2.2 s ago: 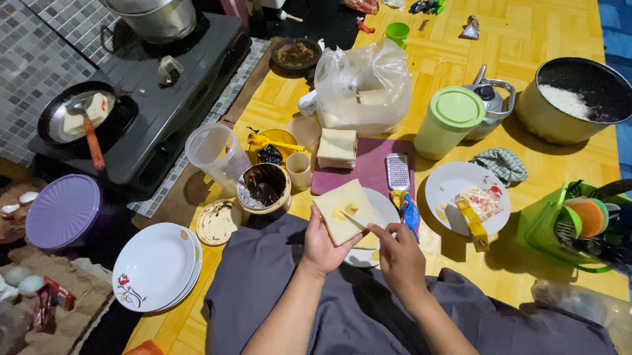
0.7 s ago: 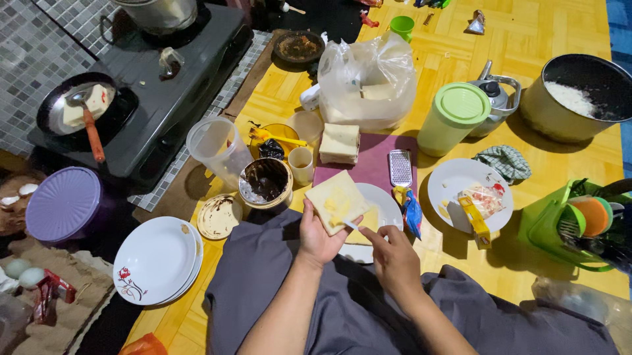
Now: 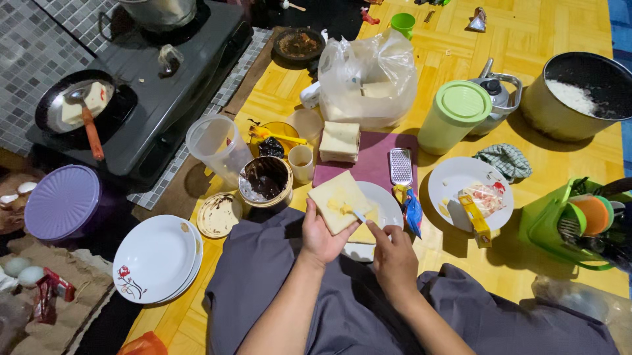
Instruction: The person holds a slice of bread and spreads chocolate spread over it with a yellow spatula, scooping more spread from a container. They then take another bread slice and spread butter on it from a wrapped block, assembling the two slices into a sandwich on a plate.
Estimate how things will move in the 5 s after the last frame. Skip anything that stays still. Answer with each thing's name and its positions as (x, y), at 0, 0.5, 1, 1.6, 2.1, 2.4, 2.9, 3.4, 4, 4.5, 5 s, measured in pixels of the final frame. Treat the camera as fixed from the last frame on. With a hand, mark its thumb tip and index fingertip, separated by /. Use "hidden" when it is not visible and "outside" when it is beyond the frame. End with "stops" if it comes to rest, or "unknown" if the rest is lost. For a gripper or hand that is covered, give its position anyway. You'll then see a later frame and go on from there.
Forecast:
buttered white bread slice: (340, 202) (341, 201) (337, 201) (351, 210) (338, 201) (358, 212) (351, 213) (355, 212) (352, 210) stops
left hand: (306, 198)/(340, 186) (306, 197)/(341, 187) (304, 198)/(337, 186) (320, 199)/(354, 194) (306, 196)/(339, 186) (329, 197)/(361, 194) (323, 198)/(355, 193) (325, 198)/(357, 195) (324, 197)/(356, 195) (321, 195)/(351, 188) (322, 194)/(354, 189)

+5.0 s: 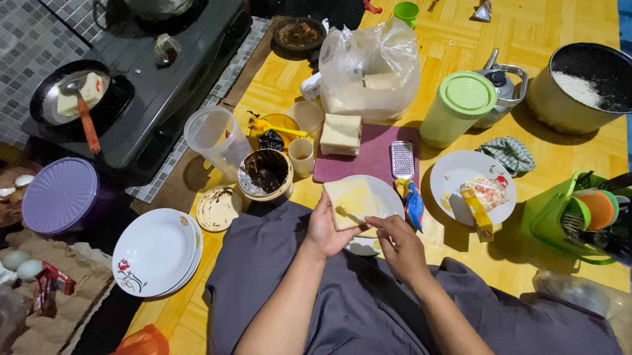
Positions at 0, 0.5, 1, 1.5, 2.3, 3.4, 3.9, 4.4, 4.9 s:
buttered white bread slice: (351, 203) (346, 199) (338, 194) (335, 193) (339, 194) (353, 208) (347, 207) (348, 200) (347, 202)
small spreading knife: (359, 221) (365, 218) (369, 213) (354, 225) (361, 222) (383, 202) (369, 211) (387, 203) (370, 215)
left hand: (323, 190)/(354, 185) (318, 190)/(349, 184) (308, 189)/(337, 179) (304, 189)/(333, 176) (306, 190)/(335, 176) (317, 188)/(358, 185) (315, 188)/(353, 186) (313, 186)/(352, 181) (313, 186)/(349, 181)
right hand: (378, 234)/(367, 219) (381, 233)/(371, 217) (384, 231)/(376, 216) (373, 242)/(361, 226) (376, 243)/(364, 224) (398, 224)/(388, 205) (387, 230)/(374, 216) (400, 221)/(396, 203) (391, 231)/(379, 217)

